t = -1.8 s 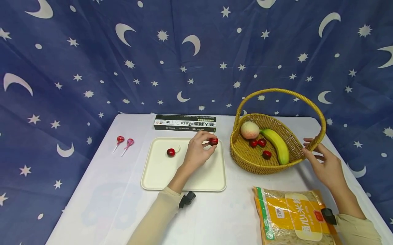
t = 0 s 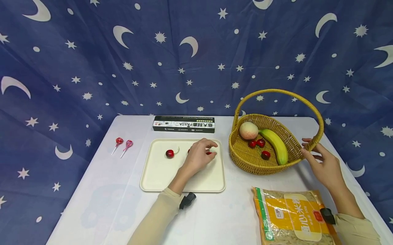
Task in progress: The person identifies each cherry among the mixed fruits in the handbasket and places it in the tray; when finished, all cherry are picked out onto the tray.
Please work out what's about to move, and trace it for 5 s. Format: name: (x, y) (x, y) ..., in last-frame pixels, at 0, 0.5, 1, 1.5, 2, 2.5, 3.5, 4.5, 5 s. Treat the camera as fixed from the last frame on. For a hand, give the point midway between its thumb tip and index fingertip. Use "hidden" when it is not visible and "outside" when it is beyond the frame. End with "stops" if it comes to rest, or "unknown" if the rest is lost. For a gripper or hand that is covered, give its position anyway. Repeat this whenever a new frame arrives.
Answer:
red cherry: (265, 155) (265, 155) (265, 155) (265, 155) (265, 155) (265, 155) hidden (271, 149) (275, 141)
left hand: (216, 150) (228, 147) (233, 148) (242, 145) (254, 144) (262, 147) (276, 151) (273, 151) (278, 143)

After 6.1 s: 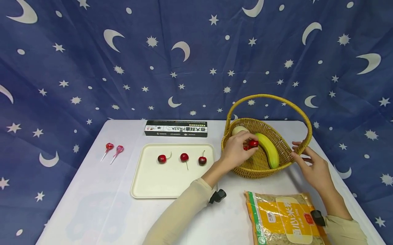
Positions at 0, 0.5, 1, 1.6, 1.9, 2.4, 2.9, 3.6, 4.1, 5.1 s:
red cherry: (254, 144) (246, 144) (237, 145) (222, 148) (213, 150) (190, 156) (174, 159) (162, 166) (162, 175) (163, 177)
left hand: (257, 145) (249, 145) (240, 147) (224, 150) (215, 152) (193, 157) (177, 161) (166, 168) (166, 177) (172, 173)

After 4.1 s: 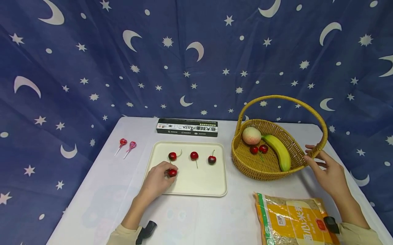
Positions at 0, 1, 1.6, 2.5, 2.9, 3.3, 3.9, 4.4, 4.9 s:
left hand: (176, 174) (182, 170) (194, 165) (223, 153) (233, 151) (244, 148) (252, 147) (258, 147) (260, 148)

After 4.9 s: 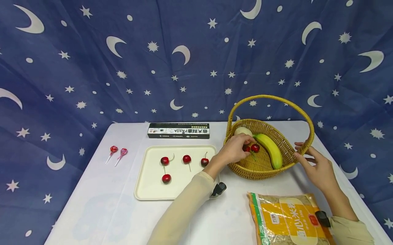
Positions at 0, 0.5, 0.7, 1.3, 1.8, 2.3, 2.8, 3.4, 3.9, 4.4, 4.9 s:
red cherry: (247, 148) (251, 147) (251, 147) (250, 151) (250, 154) (253, 148) (254, 145) (249, 145) (243, 145) (230, 147) (208, 151)
left hand: (252, 148) (253, 148) (252, 149) (250, 153) (250, 155) (255, 150) (256, 146) (252, 146) (246, 146) (232, 149) (210, 153)

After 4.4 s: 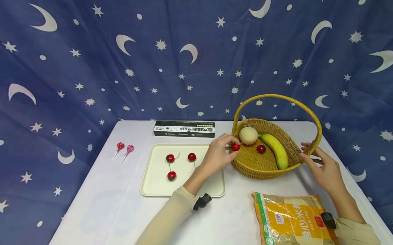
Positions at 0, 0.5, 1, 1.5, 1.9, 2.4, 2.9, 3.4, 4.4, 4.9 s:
red cherry: (235, 146) (214, 149) (197, 152) (190, 157) (189, 163) (188, 167) (188, 169) (195, 170) stops
left hand: (237, 148) (216, 152) (200, 154) (193, 160) (193, 165) (192, 169) (191, 169) (191, 167) (193, 163) (202, 159)

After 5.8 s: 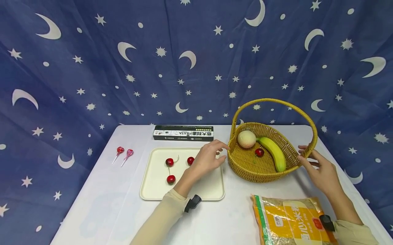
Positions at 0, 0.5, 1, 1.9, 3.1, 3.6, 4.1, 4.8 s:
red cherry: (259, 152) (259, 152) (259, 152) (261, 152) (261, 149) (258, 147) (254, 150) (241, 153)
left hand: (227, 153) (244, 150) (252, 150) (262, 154) (266, 151) (263, 149) (258, 151) (245, 155)

